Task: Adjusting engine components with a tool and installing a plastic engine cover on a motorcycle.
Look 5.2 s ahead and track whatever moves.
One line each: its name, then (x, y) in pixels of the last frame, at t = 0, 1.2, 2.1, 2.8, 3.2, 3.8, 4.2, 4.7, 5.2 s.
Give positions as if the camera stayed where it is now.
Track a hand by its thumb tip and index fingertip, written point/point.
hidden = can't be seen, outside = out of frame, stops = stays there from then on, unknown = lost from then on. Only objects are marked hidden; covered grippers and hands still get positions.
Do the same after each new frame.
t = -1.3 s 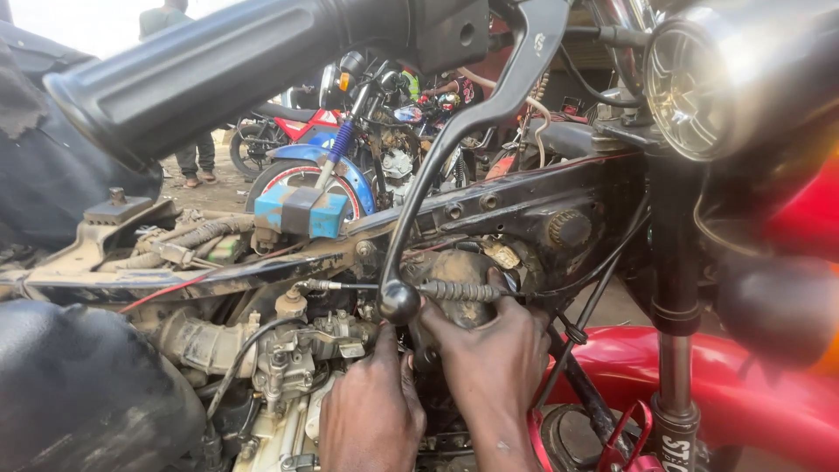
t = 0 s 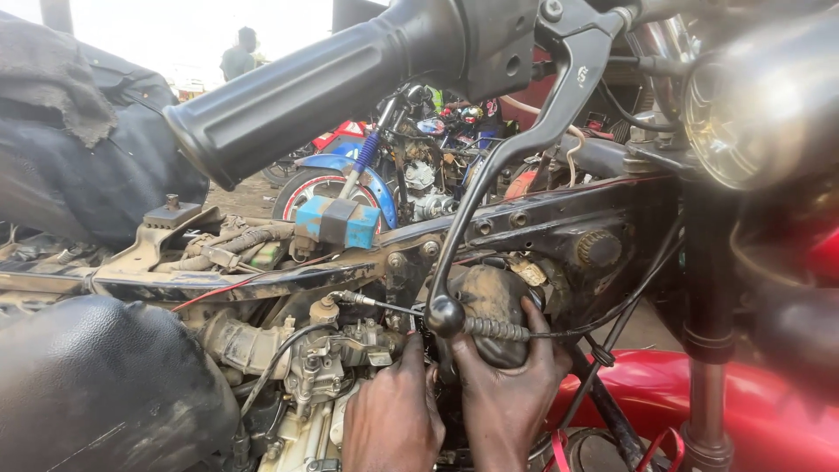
black plastic engine cover: (488, 309) (471, 296) (480, 285) stops
left hand: (429, 385)/(415, 334) (424, 391)/(412, 312) (407, 375)/(438, 334) (404, 393)/(443, 321) (397, 395)/(448, 311) (418, 404)/(431, 305) (450, 356)/(443, 353) (441, 363)/(441, 362) (495, 367)/(479, 416)
right hand: (449, 325)/(525, 297) (447, 318)/(528, 300) (449, 294)/(469, 286) (504, 337)/(512, 321) (504, 324)/(488, 330) (451, 417)/(451, 423) outside (645, 471)/outside outside

